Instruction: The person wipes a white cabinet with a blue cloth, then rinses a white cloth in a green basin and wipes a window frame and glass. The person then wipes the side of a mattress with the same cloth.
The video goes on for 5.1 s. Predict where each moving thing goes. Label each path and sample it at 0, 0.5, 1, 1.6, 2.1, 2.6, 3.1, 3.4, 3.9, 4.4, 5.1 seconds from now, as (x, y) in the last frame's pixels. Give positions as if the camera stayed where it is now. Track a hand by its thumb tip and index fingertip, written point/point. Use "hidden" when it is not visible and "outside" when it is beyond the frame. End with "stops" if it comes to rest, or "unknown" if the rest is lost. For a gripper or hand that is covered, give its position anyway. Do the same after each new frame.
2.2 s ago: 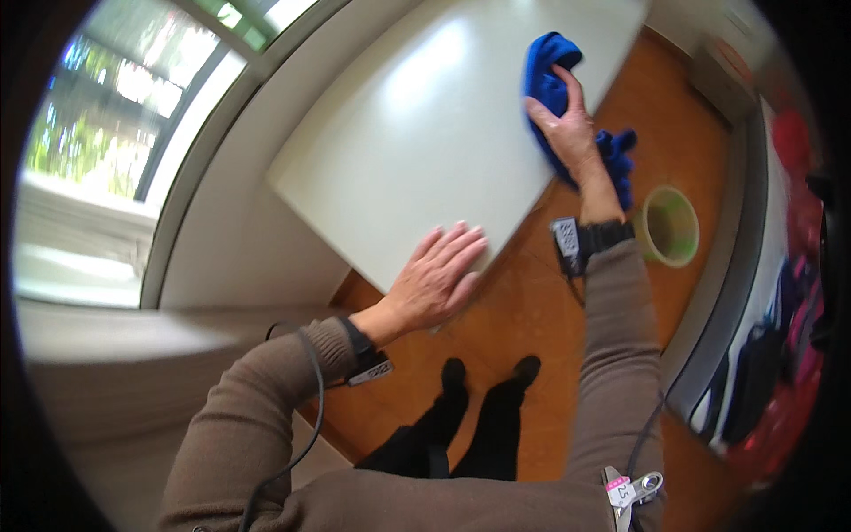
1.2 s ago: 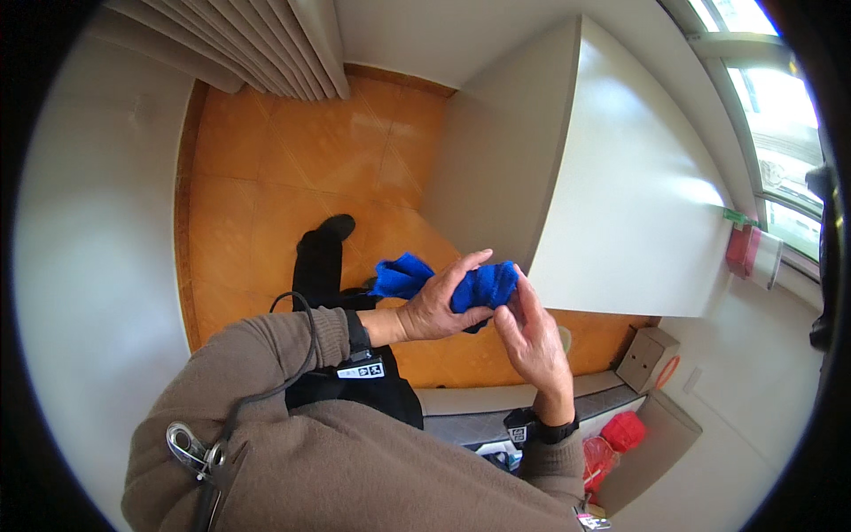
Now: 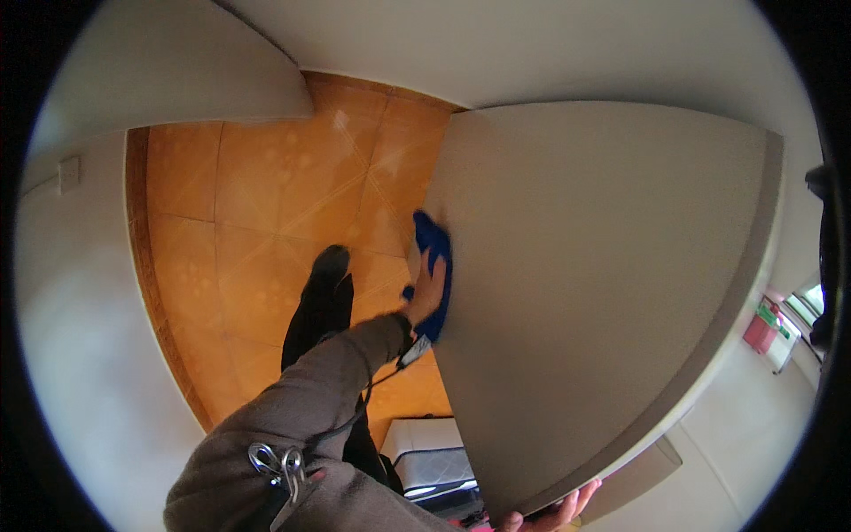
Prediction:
blue cloth: (432, 273) (503, 139) (423, 317) (497, 508) (646, 417) (646, 417) hidden hidden hidden hidden hidden
green and white plastic basin: (550, 406) (550, 406) (550, 406) (550, 406) (550, 406) (550, 406) (551, 396) (543, 396) (519, 400) (473, 394) (450, 387)
left hand: (448, 252)/(431, 242) (514, 155)/(498, 126) (438, 293)/(420, 283) outside (552, 477)/(576, 469) (428, 429)/(427, 415) (415, 440)/(413, 431) (430, 420)/(429, 410) (453, 414)/(455, 402) (447, 395)/(446, 385) (422, 374)/(414, 362)
right hand: (506, 515)/(571, 493) (491, 527)/(537, 511) (503, 490)/(573, 464) (563, 475)/(556, 469) (417, 437)/(413, 434) (467, 398)/(472, 393) (513, 378)/(525, 374) (512, 377)/(519, 373) (476, 379)/(484, 375) (408, 384)/(415, 379) (421, 345)/(426, 338)

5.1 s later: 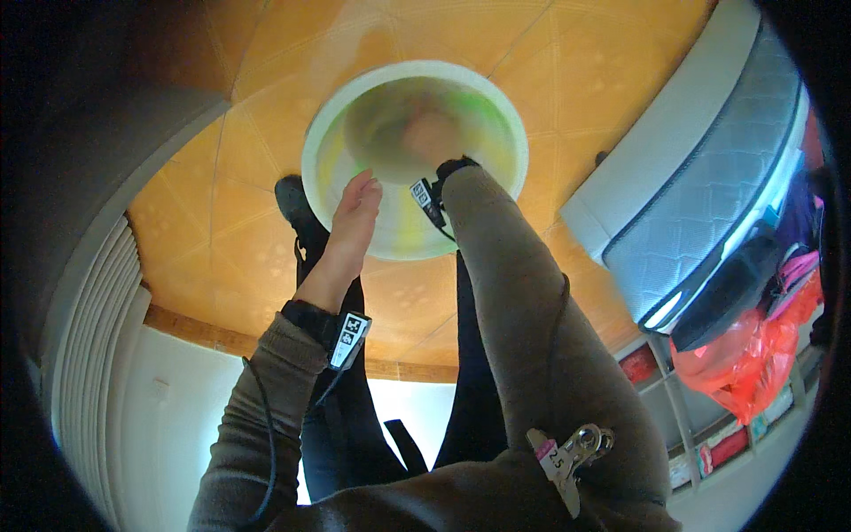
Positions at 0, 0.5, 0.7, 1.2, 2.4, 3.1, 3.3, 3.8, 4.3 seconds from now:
white cloth: hidden (371, 182) (379, 208) (401, 148) (383, 193) (397, 155) (392, 175) (380, 199) (375, 217)
left hand: (378, 185)/(374, 173) (361, 164)/(369, 165) (378, 169)/(381, 161) (389, 179)/(361, 166) (372, 164)/(376, 169) (377, 177)/(367, 160) (397, 187)/(409, 179) (338, 180)/(381, 176) (393, 237)/(393, 231)
right hand: (408, 129)/(411, 112) (375, 224)/(382, 227) (375, 198)/(379, 211) (411, 131)/(422, 125) (384, 187)/(386, 186) (421, 139)/(432, 134) (394, 197)/(396, 187) (390, 213)/(394, 210) (400, 236)/(357, 207)

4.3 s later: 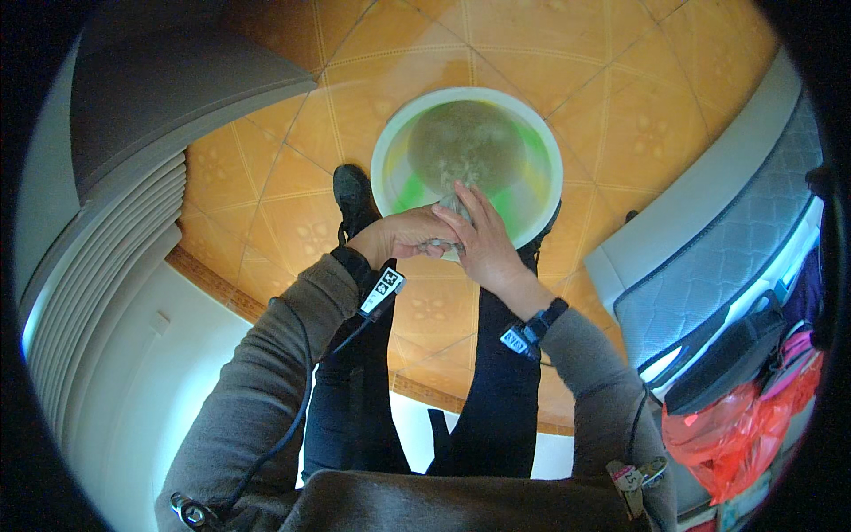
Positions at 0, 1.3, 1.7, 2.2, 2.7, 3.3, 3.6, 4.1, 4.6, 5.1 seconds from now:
white cloth: (449, 217) (452, 244) (442, 180) (414, 322) (258, 446) outside hidden hidden hidden hidden
left hand: (460, 237)/(461, 232) (447, 241)/(458, 230) (443, 197)/(425, 159) (409, 364)/(396, 268) (269, 492)/(237, 417) unknown
right hand: (463, 239)/(439, 204) (433, 265)/(442, 260) (475, 229)/(484, 217) (438, 341)/(422, 297) (266, 458)/(261, 408) unknown

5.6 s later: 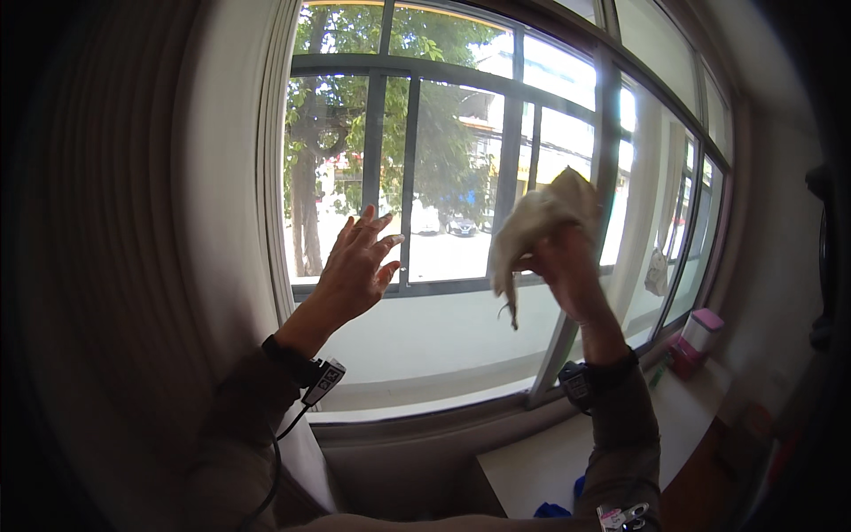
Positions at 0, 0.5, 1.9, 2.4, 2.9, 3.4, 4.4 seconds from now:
white cloth: (543, 229) (384, 210) (533, 63) (486, 89) (410, 12) (298, 212) (327, 409)
left hand: (396, 264)/(400, 239) (344, 237)/(339, 201) (312, 254)/(302, 207) (308, 251)/(291, 200) unknown
right hand: (549, 235)/(529, 227) (381, 224)/(374, 201) (492, 67)/(501, 61) (487, 121)/(491, 120) (367, 17)/(381, 10) (278, 231)/(264, 198) (329, 413)/(313, 394)

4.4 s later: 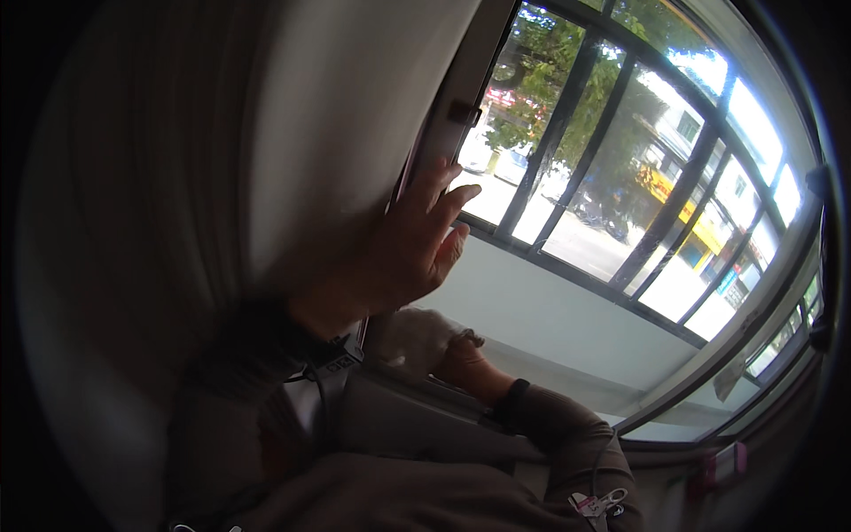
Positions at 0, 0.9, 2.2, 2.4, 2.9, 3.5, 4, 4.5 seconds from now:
white cloth: (412, 342) (433, 359) (622, 367) (554, 404) (645, 244) (557, 326) (431, 379) (462, 352)
sliding glass window panel: (598, 226) (598, 226) (598, 254) (596, 248) (575, 233) (566, 246) (550, 254) (496, 266)
left hand: (462, 229)/(477, 183) (440, 219)/(427, 173) (401, 209)/(374, 178) (400, 212)/(377, 179) (386, 216)/(378, 185) (390, 213)/(383, 177) (396, 212)/(397, 174) (378, 219)/(404, 180)
right hand: (412, 347)/(406, 319) (417, 363)/(410, 339) (595, 343)/(610, 336) (522, 390)/(539, 383) (589, 228)/(614, 218) (526, 310)/(551, 298) (409, 347)/(431, 360) (400, 316)/(434, 316)

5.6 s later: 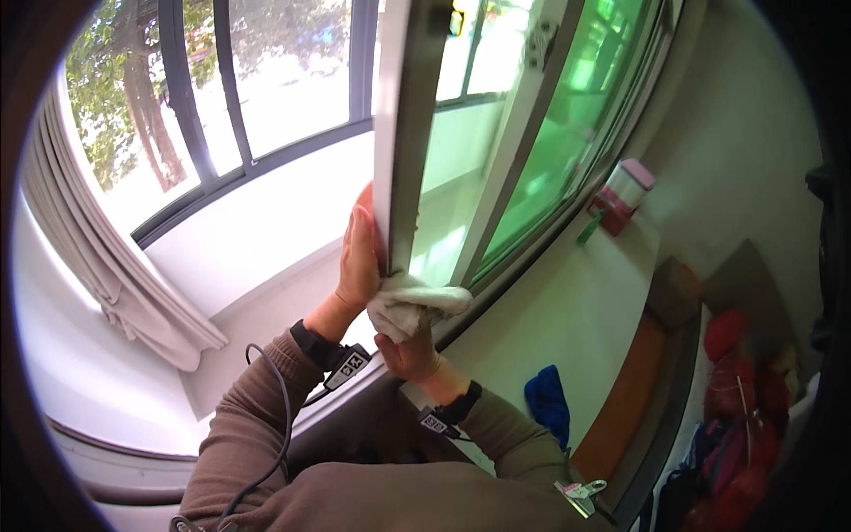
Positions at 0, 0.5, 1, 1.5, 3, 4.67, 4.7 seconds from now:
white cloth: (412, 305) outside (438, 176) (448, 136) hidden outside outside
sliding glass window panel: (455, 146) (474, 139) (517, 118) (531, 110) (550, 88) outside outside
left hand: (336, 199)/(378, 174) (382, 198)/(423, 207) (432, 260)/(445, 222) (438, 244)/(453, 229) (454, 288)/(447, 230) outside outside
right hand: (375, 333)/(367, 309) outside (399, 209)/(389, 166) (437, 170)/(428, 143) unknown

